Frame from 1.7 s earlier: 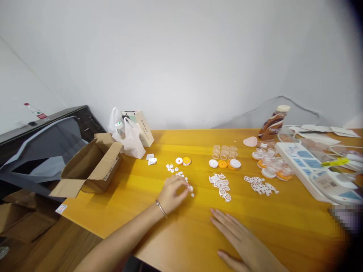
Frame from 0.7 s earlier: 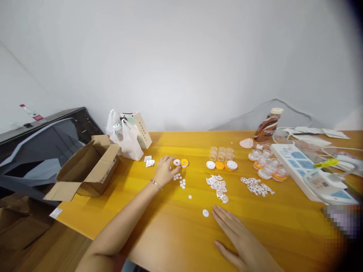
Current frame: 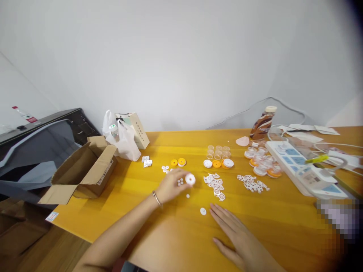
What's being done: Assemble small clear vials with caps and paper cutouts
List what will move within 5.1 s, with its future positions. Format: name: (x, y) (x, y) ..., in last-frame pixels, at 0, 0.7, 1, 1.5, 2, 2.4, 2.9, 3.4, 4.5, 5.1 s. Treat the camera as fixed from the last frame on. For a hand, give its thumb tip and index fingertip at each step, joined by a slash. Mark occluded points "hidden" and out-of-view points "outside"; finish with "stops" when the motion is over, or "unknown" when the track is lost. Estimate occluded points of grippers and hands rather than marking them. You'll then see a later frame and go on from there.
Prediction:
white round cap with center hole: (191, 179) (205, 211) stops
left hand: (191, 185)/(191, 176) (208, 220)/(208, 206) (208, 222)/(208, 206) (206, 218)/(206, 204) (157, 183)/(156, 183) (161, 183)/(159, 185) (161, 181)/(161, 182) (206, 213)/(207, 215) (205, 212)/(206, 210) (205, 212)/(207, 208)
right hand: (218, 235)/(209, 210) (214, 221)/(208, 203) (210, 216)/(205, 209) (211, 217)/(205, 208) (212, 215)/(207, 206) (213, 214)/(207, 207) (214, 213)/(209, 206) (211, 215)/(210, 220) (211, 218)/(206, 208) (211, 216)/(207, 209)

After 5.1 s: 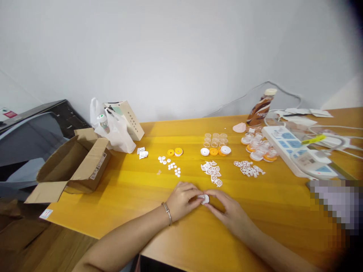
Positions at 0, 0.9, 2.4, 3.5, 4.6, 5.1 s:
white round cap with center hole: (205, 199) (203, 195) (200, 187) (199, 193) (200, 189) (204, 189)
left hand: (203, 198)/(205, 195) (198, 201)/(206, 196) (193, 190)/(198, 185) (196, 190)/(200, 189) (198, 191)/(200, 189) (181, 174)/(184, 171)
right hand: (208, 202)/(204, 196) (211, 201)/(200, 197) (208, 193)/(198, 189) (205, 196)/(201, 190) (202, 198)/(200, 186) (205, 195)/(203, 185)

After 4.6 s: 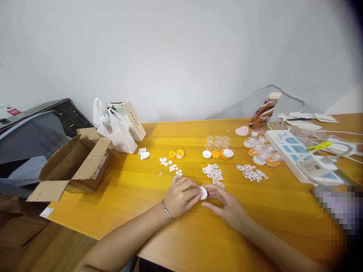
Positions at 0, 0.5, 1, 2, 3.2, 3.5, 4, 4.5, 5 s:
white round cap with center hole: (202, 193) (206, 192) (206, 191) (215, 147) (211, 150) (210, 151) (205, 151) (207, 152) (207, 154)
small white ring: hidden hidden hidden (215, 144) (208, 149) (208, 149) (204, 149) hidden hidden
left hand: (201, 194)/(203, 193) (183, 176)/(186, 174) (178, 168)/(179, 169) (207, 153)/(219, 155) (208, 152)/(204, 140) (213, 152)/(204, 144) (208, 153)/(202, 145) (203, 152)/(203, 151) (204, 150)/(208, 150)
right hand: (205, 201)/(202, 189) (207, 199)/(205, 188) (208, 198)/(204, 184) (212, 156)/(216, 140) (211, 158)/(211, 145) (210, 160)/(209, 146) (205, 156)/(205, 144) stops

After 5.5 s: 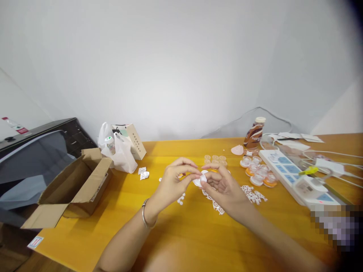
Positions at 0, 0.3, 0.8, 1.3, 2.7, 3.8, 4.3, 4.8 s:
white round cap with center hole: (200, 179) (198, 179) (199, 176) (197, 174) (219, 160) (218, 176) hidden hidden
orange round cap: hidden hidden hidden hidden (198, 160) (210, 177) (210, 182) (202, 191)
left hand: (198, 174)/(202, 175) (200, 175)/(194, 169) (201, 171)/(195, 167) (195, 166)/(194, 164) (202, 167)/(202, 156) (207, 179)/(224, 173) (200, 182)/(222, 176) (205, 199)/(217, 183)
right hand: (201, 180)/(204, 169) (199, 180)/(201, 173) (199, 179)/(201, 171) (197, 180)/(201, 170) (220, 165)/(224, 156) (215, 181)/(216, 168) (213, 185)/(216, 176) (206, 189)/(203, 186)

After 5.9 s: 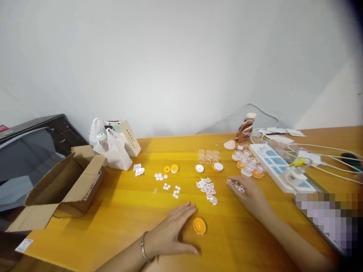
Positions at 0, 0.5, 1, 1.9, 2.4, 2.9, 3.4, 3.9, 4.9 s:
white perforated wheel cutout: hidden hidden (221, 189) (206, 208) (206, 202) (206, 201) (205, 207) (204, 207) (202, 205)
white patterned round cutout: hidden hidden hidden (203, 189) (191, 192) (194, 195) (202, 206) stops
right hand: (228, 184)/(226, 181) (232, 181)/(231, 180) (223, 187)/(221, 191) (206, 205)/(205, 208) (210, 203)/(207, 201) (211, 203)/(210, 206) (209, 206)/(207, 210) (207, 210)/(207, 212) (206, 208)/(201, 206)

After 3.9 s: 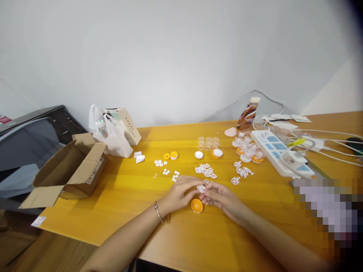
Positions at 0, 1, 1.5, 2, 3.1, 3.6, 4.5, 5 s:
white perforated wheel cutout: (202, 188) (199, 187) (200, 187) (201, 184) (210, 176) (206, 177) (198, 172) (198, 176)
white patterned round cutout: (200, 188) (199, 186) (200, 187) (200, 183) (209, 175) (205, 176) (197, 172) (198, 176)
white patterned round cutout: hidden hidden hidden hidden hidden hidden (190, 168) (194, 177)
left hand: (199, 192)/(206, 182) (199, 183)/(201, 181) (201, 185)/(201, 183) (200, 185)/(202, 180) (205, 182)/(208, 182) (209, 187)/(209, 187) (189, 170)/(189, 168) (195, 180)/(196, 176)
right hand: (205, 190)/(205, 193) (203, 189)/(199, 188) (202, 190)/(199, 192) (204, 188)/(204, 187) (213, 180)/(213, 178) (210, 182)/(209, 179) (201, 176)/(200, 174) (202, 179)/(201, 177)

